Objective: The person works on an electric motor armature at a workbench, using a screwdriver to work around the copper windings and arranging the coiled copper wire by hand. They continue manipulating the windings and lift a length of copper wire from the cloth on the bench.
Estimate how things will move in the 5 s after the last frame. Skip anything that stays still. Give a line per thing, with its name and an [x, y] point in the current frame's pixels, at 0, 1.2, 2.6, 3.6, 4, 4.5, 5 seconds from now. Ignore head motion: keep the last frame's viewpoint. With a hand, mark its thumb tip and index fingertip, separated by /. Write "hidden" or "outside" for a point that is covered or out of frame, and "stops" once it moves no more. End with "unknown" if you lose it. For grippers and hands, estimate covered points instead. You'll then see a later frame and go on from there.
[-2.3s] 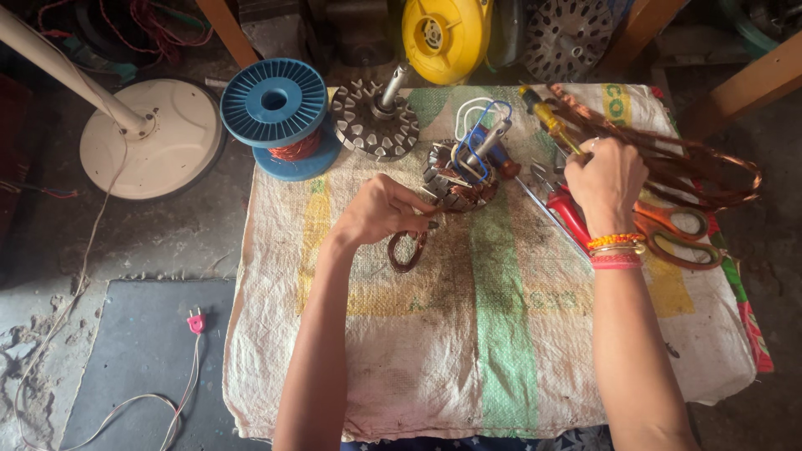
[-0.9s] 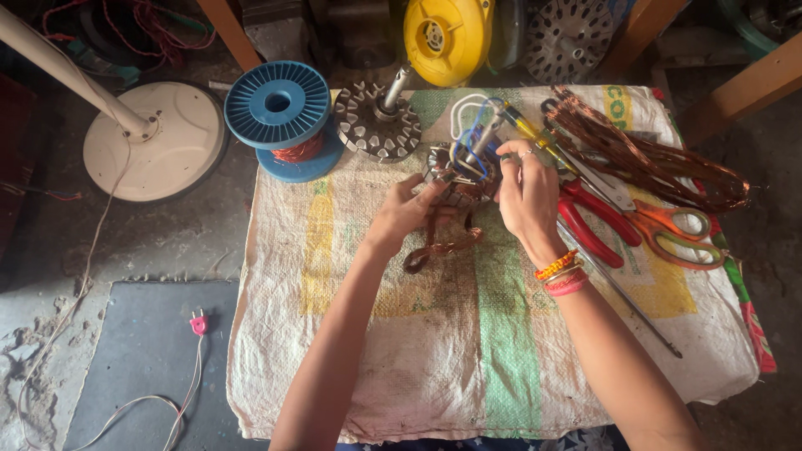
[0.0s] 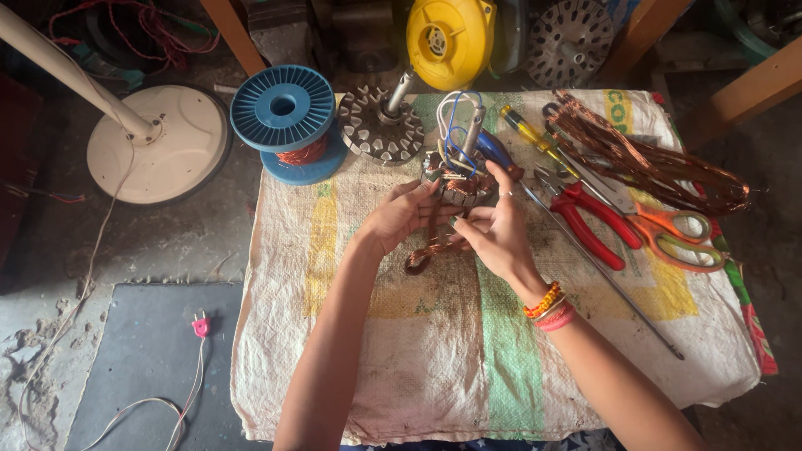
loop of coiled copper wire: [436, 244] [468, 244] stops
left hand: [432, 180]/[450, 185] [440, 185]/[445, 187] [448, 190]/[436, 175] stops
right hand: [457, 220]/[492, 161] [505, 194]/[502, 153] [476, 201]/[481, 157] [458, 220]/[479, 190] [453, 213]/[473, 191] [450, 223]/[462, 204] [448, 235]/[449, 229]

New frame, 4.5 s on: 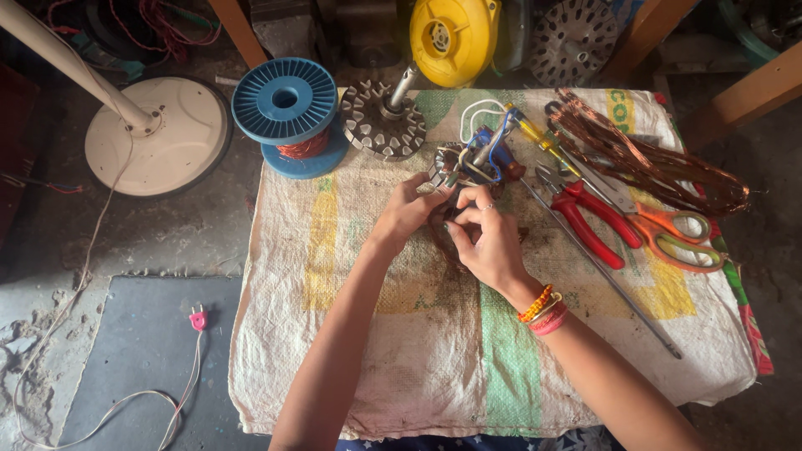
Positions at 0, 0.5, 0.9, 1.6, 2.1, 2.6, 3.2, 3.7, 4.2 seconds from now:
loop of coiled copper wire: [466, 241] [467, 238] [471, 229] [478, 235] stops
left hand: [448, 192]/[434, 175] [452, 189]/[431, 174] [441, 179]/[443, 181] [440, 176]/[441, 181] [439, 177]/[446, 186] [440, 178]/[445, 189] [438, 181]/[443, 189] [441, 179]/[447, 188] [447, 180]/[449, 192]
right hand: [450, 221]/[462, 202] [447, 232]/[449, 227] [459, 242]/[457, 244] [515, 195]/[526, 181] [472, 211]/[471, 202] [485, 211]/[500, 199] [479, 210]/[495, 200] [489, 205]/[508, 205] [505, 196]/[526, 203]

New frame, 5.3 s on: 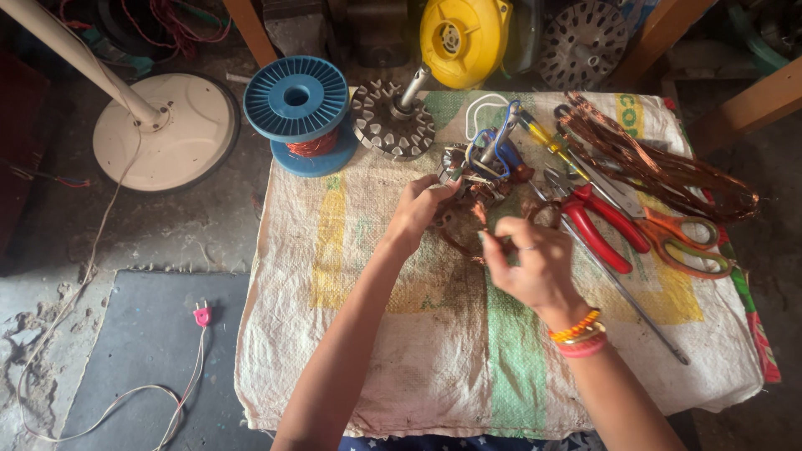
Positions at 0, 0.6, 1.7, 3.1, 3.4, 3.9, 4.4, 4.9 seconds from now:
loop of coiled copper wire: [489, 234] [517, 246] [514, 249] [513, 245] [511, 242] [516, 244] stops
right hand: [488, 234]/[498, 233] [582, 263]/[595, 227] [482, 209]/[489, 190] [469, 212]/[487, 215] [473, 210]/[483, 231] [470, 214]/[467, 200] [470, 224]/[463, 217] [469, 226]/[466, 218]

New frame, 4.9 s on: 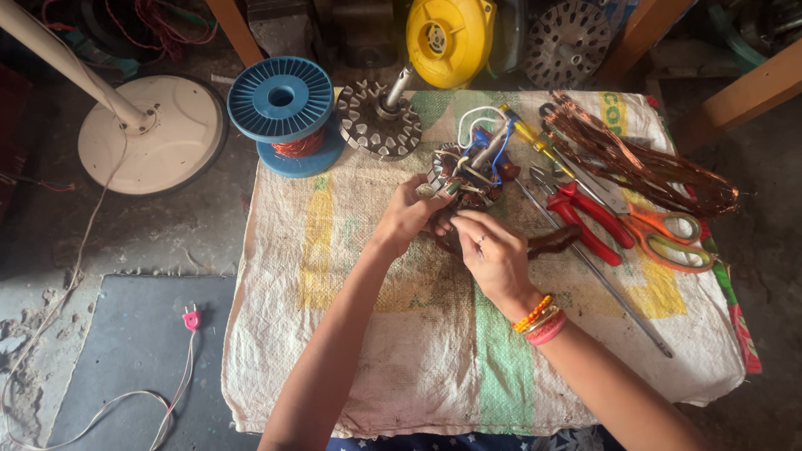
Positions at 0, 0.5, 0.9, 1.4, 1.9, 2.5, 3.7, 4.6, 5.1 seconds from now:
right hand: [459, 225]/[456, 218] [459, 223]/[455, 211] [460, 231]/[455, 231] [492, 243]/[491, 237] [534, 222]/[543, 214] [482, 224]/[498, 196] [499, 218]/[508, 222] [458, 249]/[461, 250] [460, 214]/[471, 180]

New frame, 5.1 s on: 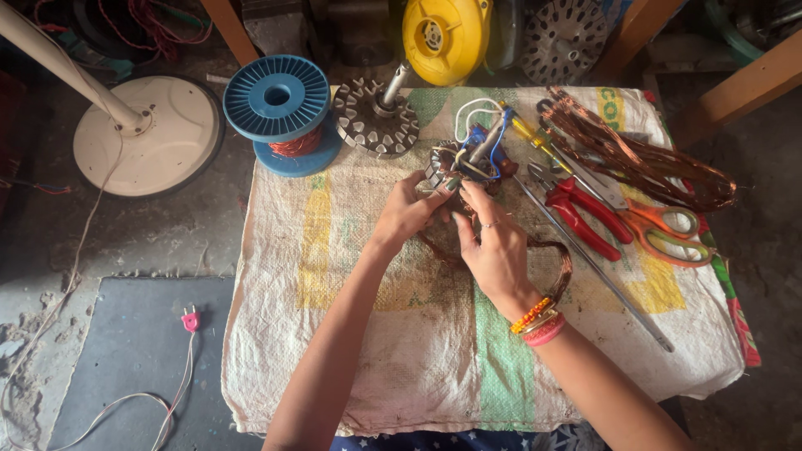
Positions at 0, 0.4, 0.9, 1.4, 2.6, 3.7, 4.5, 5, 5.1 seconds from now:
loop of coiled copper wire: [496, 248] [498, 246] [499, 248] [499, 247] [499, 249] [458, 215] [450, 205] [442, 196] [443, 196]
left hand: [449, 192]/[440, 177] [454, 193]/[434, 178] [455, 188]/[453, 213] [456, 187]/[465, 215] [448, 181]/[464, 208] [427, 195]/[442, 171] [416, 192]/[413, 202] [275, 198]/[323, 194] [257, 200]/[317, 160]
right hand: [458, 212]/[469, 178] [466, 210]/[472, 194] [470, 206]/[491, 186] [476, 202]/[490, 201] [471, 223]/[490, 233] [469, 227]/[484, 180] [513, 188]/[528, 145] [543, 176]/[546, 161] [546, 181]/[548, 169]

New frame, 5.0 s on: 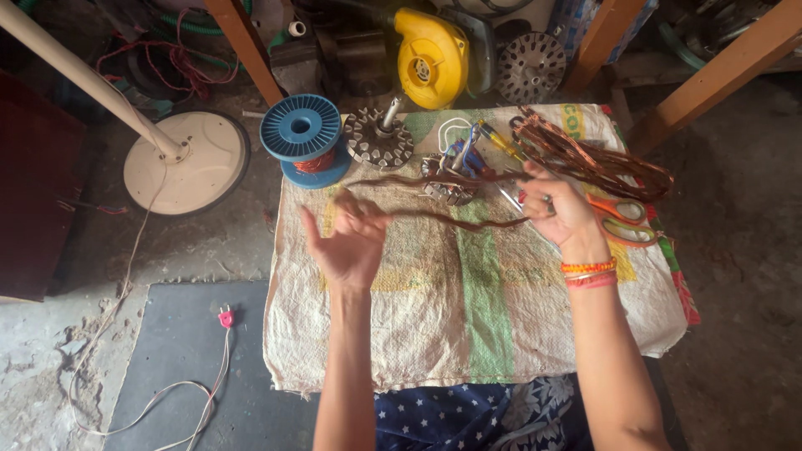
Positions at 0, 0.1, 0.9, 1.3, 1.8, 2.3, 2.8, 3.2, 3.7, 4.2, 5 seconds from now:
loop of coiled copper wire: [439, 202] [442, 203] [458, 210] [465, 243] [452, 217] [465, 218] [440, 226] [473, 221] [478, 195] [471, 205] [448, 217]
left hand: [298, 208]/[337, 202] [283, 210]/[331, 176] [376, 193]/[380, 211] [422, 220]/[425, 242] [396, 206]/[399, 221] [426, 223]/[440, 229] [454, 201]/[464, 211] [424, 185]/[438, 200] [442, 178]/[448, 200] [446, 186]/[455, 193] [442, 194]/[453, 199]
right hand: [528, 181]/[530, 168] [531, 185]/[531, 175] [560, 184]/[596, 149] [422, 205]/[423, 156] [482, 170]/[488, 151] [501, 145]/[506, 129] [476, 152]/[478, 139] [504, 132]/[502, 115] [490, 130]/[492, 115] [470, 154]/[467, 130] [464, 177]/[467, 141]

